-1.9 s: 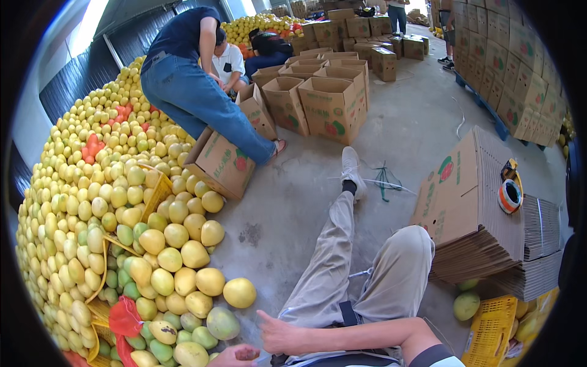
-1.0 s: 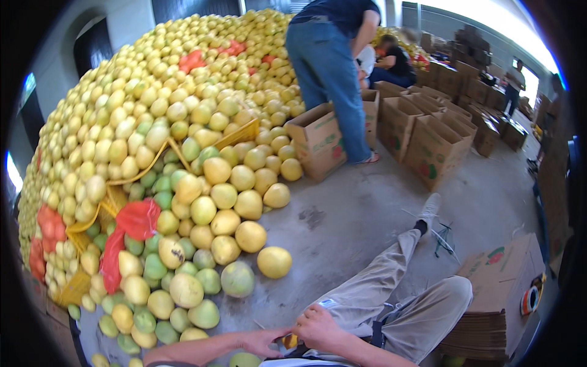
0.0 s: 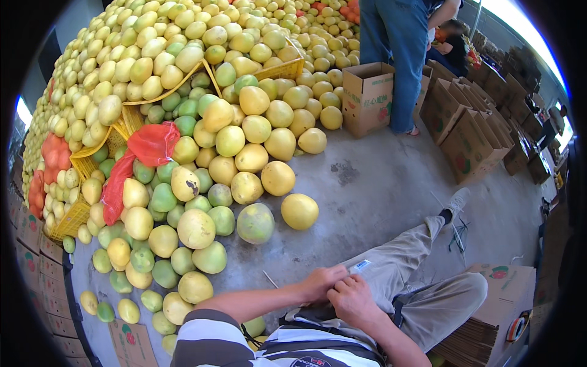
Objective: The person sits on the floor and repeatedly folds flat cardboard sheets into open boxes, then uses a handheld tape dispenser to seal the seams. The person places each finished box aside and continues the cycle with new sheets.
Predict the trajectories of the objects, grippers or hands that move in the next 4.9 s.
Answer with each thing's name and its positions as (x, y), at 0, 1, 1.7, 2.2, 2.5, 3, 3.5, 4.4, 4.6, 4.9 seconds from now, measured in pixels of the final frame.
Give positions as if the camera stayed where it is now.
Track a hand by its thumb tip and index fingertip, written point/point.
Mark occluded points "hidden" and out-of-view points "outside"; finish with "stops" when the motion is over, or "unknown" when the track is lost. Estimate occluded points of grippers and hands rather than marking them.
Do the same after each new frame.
printed brown cardboard box: (500, 286) (500, 286) (501, 289) (502, 273) (493, 241) (479, 211) (476, 218) (473, 216) (476, 213) (469, 213)
left hand: (342, 290)/(348, 280) (323, 269)/(339, 279) (424, 277)/(429, 274) (489, 260)/(492, 254) (504, 219)/(493, 224) (470, 210)/(465, 210) (484, 213)/(473, 218) (457, 191)/(459, 189) (442, 236)/(439, 226) (450, 237)/(443, 231)

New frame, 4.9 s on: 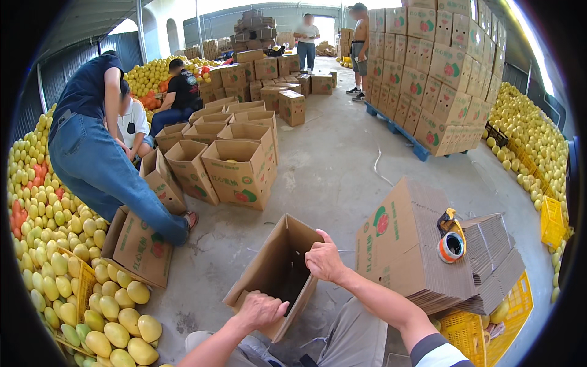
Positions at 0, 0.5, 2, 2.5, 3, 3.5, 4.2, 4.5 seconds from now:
printed brown cardboard box: (273, 275) (275, 280) (274, 293) (279, 287) (267, 282) (262, 285) (293, 279) (282, 282)
left hand: (285, 306)/(274, 310) (265, 325)/(257, 324) (235, 289)/(216, 279) (234, 287)/(227, 281) (266, 303)/(256, 289) (278, 320)/(266, 291) (265, 318)/(259, 288) (266, 318)/(255, 289)
right hand: (308, 259)/(311, 265) (303, 266)/(306, 272) (293, 263)/(293, 263) (316, 243)/(322, 247) (291, 238)/(301, 240) (291, 240)/(299, 242) (472, 245)/(475, 248) (453, 246)/(454, 249)

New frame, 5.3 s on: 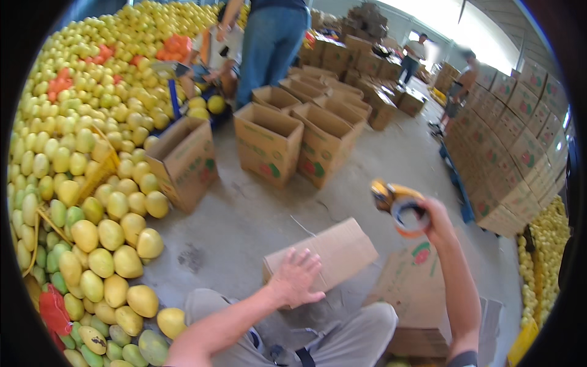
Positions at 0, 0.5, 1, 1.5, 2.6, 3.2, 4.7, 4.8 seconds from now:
printed brown cardboard box: (323, 260) (319, 266) (313, 266) (322, 255) (303, 253) (289, 255) (297, 254) (294, 254)
yellow tape dispenser with tape roll: (402, 207) (316, 216) (307, 232) (381, 278) (354, 298) (344, 221) (399, 344) (400, 349)
left hand: (321, 293)/(317, 263) (327, 299)/(322, 272) (328, 301)/(324, 276) (321, 294)/(315, 268) (270, 241)/(261, 221) (297, 245)/(299, 239) (267, 227)/(272, 216) (263, 228)/(269, 220)
right hand: (418, 200)/(417, 201) (305, 204)/(313, 206) (292, 226)/(300, 227) (390, 292)/(390, 277) (350, 301)/(349, 288) (355, 209)/(355, 201) (406, 366)/(406, 346) outside/(402, 353)

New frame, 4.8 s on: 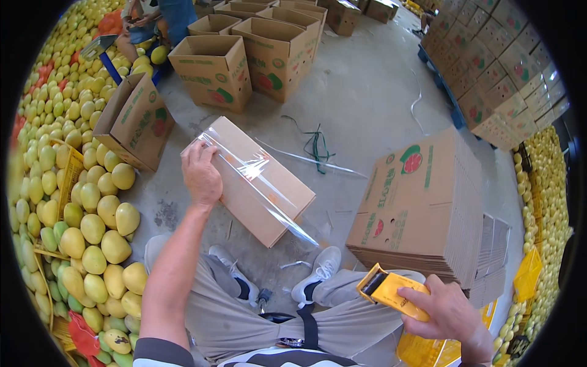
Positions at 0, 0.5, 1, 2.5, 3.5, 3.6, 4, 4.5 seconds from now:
printed brown cardboard box: (252, 181) (247, 180) (264, 168) (235, 141) (144, 140) stops
yellow tape dispenser with tape roll: (394, 294) (286, 235) (315, 236) (331, 217) (291, 226) (297, 229) (312, 227) (291, 245)
left hand: (209, 159)/(214, 149) (233, 159)/(217, 147) (209, 131)/(194, 131) (222, 149)/(205, 142) (145, 152)/(135, 148) (139, 161)/(129, 150) (219, 156)/(223, 136) (410, 219)/(438, 208)
right hand: (401, 322)/(400, 296) (285, 240)/(291, 234) (296, 229)/(307, 213) (327, 227)/(338, 218) (290, 230)/(303, 226) (293, 231)/(303, 223) (289, 238)/(284, 229) (268, 251)/(264, 243)

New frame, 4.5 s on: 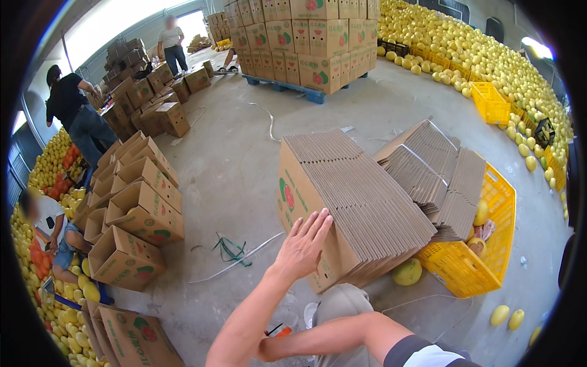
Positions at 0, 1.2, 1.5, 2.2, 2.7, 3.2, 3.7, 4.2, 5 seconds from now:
printed brown cardboard box: (310, 216) (185, 279) (212, 320) (228, 304) (233, 293) (238, 291) (233, 287) (209, 293) (221, 309)
yellow tape dispenser with tape roll: (278, 332) (273, 360) (261, 334) (254, 323) (268, 278) (271, 277) (271, 278) (276, 279) (262, 226)
left hand: (317, 248)/(326, 217) (173, 266)/(161, 267) (187, 295)/(178, 295) (212, 313)/(221, 310) (194, 351)/(189, 340) (243, 350)/(233, 357) (266, 339)/(250, 333) (204, 350)/(203, 346) (213, 356)/(198, 355)
right hand: (266, 350)/(259, 347) outside/(257, 352) (218, 333)/(241, 328) (210, 315)/(236, 317) (238, 264)/(250, 267) (243, 259)/(255, 256) (239, 260)/(252, 257) (250, 284)/(265, 265) (287, 250)/(269, 219)

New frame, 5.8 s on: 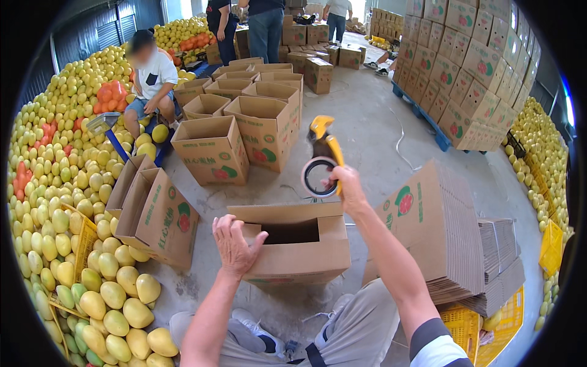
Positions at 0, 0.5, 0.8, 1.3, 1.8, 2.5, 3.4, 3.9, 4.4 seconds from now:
printed brown cardboard box: (289, 243) (287, 253) (279, 240) (284, 247) (286, 242) (304, 271) (275, 238) (283, 241) (278, 248)
yellow tape dispenser with tape roll: (323, 161) (319, 212) (342, 201) (290, 206) (286, 208) (290, 227) (324, 258) (315, 282) (344, 249)
left hand: (263, 235)/(240, 221) (250, 232)/(243, 220) (234, 232)/(225, 226) (254, 255)/(238, 242) (287, 282)/(277, 251) (320, 311)/(310, 284) (281, 278)/(268, 251) (274, 268)/(268, 253) (248, 256)/(220, 241)
right hand: (330, 177)/(327, 176) (329, 221)/(328, 220) (341, 216)/(347, 207) (291, 228)/(306, 208) (289, 230)/(308, 202) (278, 214)/(288, 212) (334, 280)/(332, 248) (311, 275)/(321, 270) (341, 256)/(340, 246)

